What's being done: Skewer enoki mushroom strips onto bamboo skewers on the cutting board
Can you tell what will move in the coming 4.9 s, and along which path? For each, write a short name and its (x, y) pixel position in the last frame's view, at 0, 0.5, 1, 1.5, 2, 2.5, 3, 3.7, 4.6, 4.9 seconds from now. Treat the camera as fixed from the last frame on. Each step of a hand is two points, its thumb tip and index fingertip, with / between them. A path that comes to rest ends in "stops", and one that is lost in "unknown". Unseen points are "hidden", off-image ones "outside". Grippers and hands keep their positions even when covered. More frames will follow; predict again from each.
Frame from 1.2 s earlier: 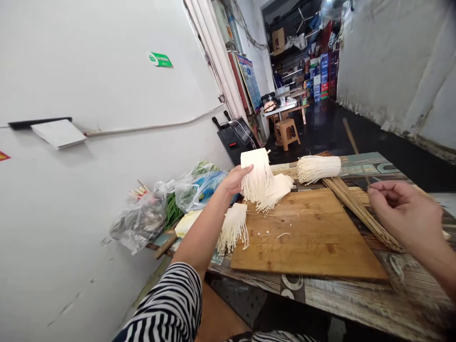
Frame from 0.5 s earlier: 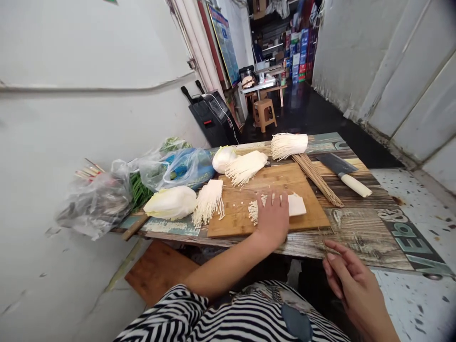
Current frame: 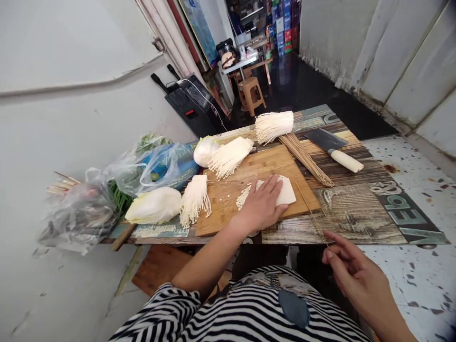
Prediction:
bamboo skewer: (313, 217) (314, 224) (312, 225) (304, 230) (303, 228) (303, 229) (302, 229) (297, 223) (293, 221) (292, 220)
left hand: (287, 205)/(284, 184) (294, 208)/(293, 174) (282, 197)/(279, 178) (288, 199)/(283, 180) (285, 198)/(282, 180) (284, 198)/(282, 180) (284, 198)/(283, 180) (285, 198)/(283, 181) (293, 221)/(286, 194) (293, 222)/(285, 195)
right hand: (328, 251)/(324, 232) (326, 253)/(323, 233) (333, 279)/(323, 249) (330, 276)/(319, 251) (328, 276)/(316, 251) (328, 273)/(316, 250) (325, 272)/(314, 247) (316, 261)/(304, 238) (311, 264)/(301, 238) (309, 257)/(297, 235)

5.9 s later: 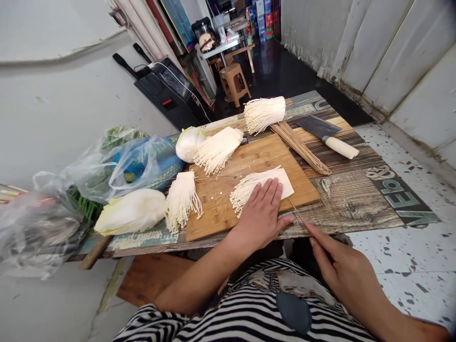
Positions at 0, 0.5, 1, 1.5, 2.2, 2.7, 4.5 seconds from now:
bamboo skewer: (296, 213) (317, 222) (329, 228) (378, 259) (285, 260) (242, 260) hidden
left hand: (295, 218)/(281, 185) (293, 217)/(282, 186) (293, 217)/(285, 188) (294, 195)/(283, 188) (208, 201)/(209, 199) (188, 283)/(187, 292) (253, 268)/(253, 275)
right hand: (316, 242)/(305, 222) (333, 250)/(323, 241) (345, 255)/(324, 245) (403, 319)/(386, 323) unknown

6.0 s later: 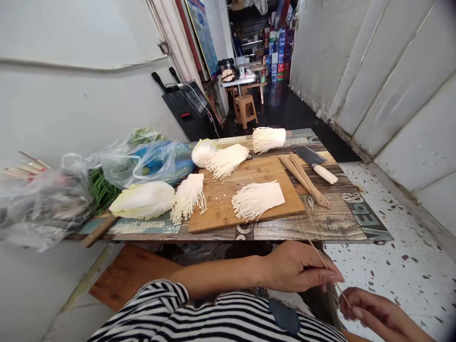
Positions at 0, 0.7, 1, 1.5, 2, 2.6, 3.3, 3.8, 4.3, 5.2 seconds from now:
flat enoki mushroom strip: (259, 199) (261, 194) (263, 195) (263, 197) (261, 198) (245, 161) (262, 189) stops
bamboo skewer: (326, 266) (296, 228) (299, 228) (297, 178) (293, 169) (254, 121) (292, 184) (304, 178) (296, 216) (294, 213)
left hand: (340, 279)/(343, 283) (275, 203)/(274, 186) (284, 211)/(277, 184) (262, 201)/(254, 178) (262, 205)/(256, 182) (240, 169)/(245, 164) (280, 201)/(271, 174) (279, 195)/(270, 179) stops
right hand: (349, 308)/(345, 318) (313, 265)/(304, 243) (317, 268)/(308, 246) (292, 198)/(292, 193) (269, 187)/(280, 184) (254, 154)/(259, 151) (290, 199)/(291, 194) (305, 198)/(302, 196) (317, 251)/(308, 231) (317, 245)/(307, 226)

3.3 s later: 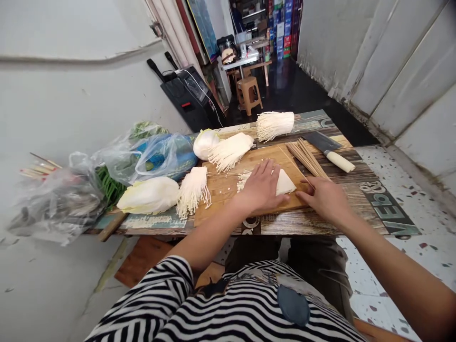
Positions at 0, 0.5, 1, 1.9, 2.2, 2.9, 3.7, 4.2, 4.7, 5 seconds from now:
bamboo skewer: (301, 176) (316, 169) (306, 211) (304, 207) (304, 207) (302, 205) (298, 202) (297, 200) stops
left hand: (289, 195)/(278, 165) (287, 188)/(277, 170) stops
right hand: (299, 192)/(300, 187) (317, 191)/(313, 189) (331, 249)/(321, 228) (330, 242)/(319, 222) (330, 238)/(319, 222) (325, 234)/(315, 218) (318, 228)/(308, 213) (317, 226)/(306, 212) (319, 228)/(304, 213) (315, 224)/(302, 209)

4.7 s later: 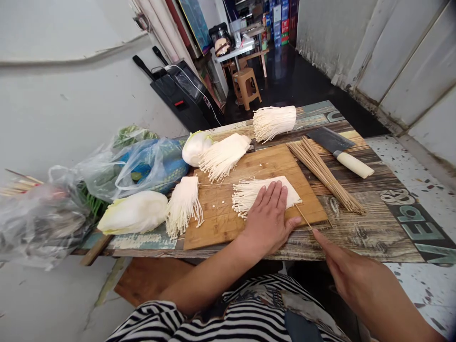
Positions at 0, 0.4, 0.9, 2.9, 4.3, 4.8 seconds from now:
flat enoki mushroom strip: (266, 194) (264, 192) (266, 191) (271, 190) (258, 198) (199, 215)
bamboo skewer: (302, 215) (301, 214) hidden hidden (301, 207) (279, 188)
left hand: (301, 218)/(285, 188) (304, 222)/(286, 188) (305, 224)/(286, 189) (298, 210)/(280, 180) (298, 211)/(276, 179) (227, 242)/(213, 203)

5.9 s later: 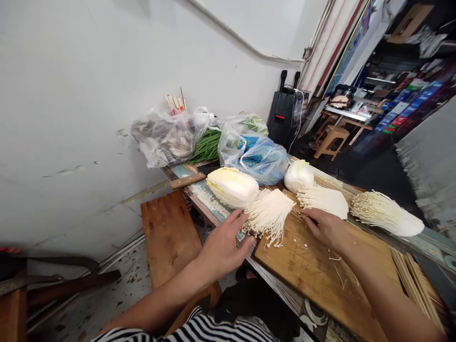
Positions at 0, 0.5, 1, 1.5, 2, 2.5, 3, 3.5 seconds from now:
flat enoki mushroom strip: (271, 212) (265, 208) (272, 207) (300, 225) stops
flat enoki mushroom strip: (323, 200) (323, 200) (323, 200) (323, 200) (326, 206) (321, 200) (320, 198) (335, 191)
bamboo skewer: (297, 214) (295, 215) (299, 219) (322, 238) stops
bamboo skewer: hidden hidden hidden hidden hidden (451, 275) outside hidden
left hand: (254, 236)/(254, 212) (302, 225)/(293, 202) (301, 228)/(292, 205) (305, 225)/(304, 204) (346, 223)/(345, 201) (340, 219)/(343, 202) (339, 210)/(335, 205) (368, 177)/(364, 180)
right hand: (305, 216)/(299, 212) (302, 217)/(299, 217) (303, 222)/(299, 222) (427, 303)/(420, 308) (439, 311)/(429, 318) (444, 298)/(444, 307) outside unknown

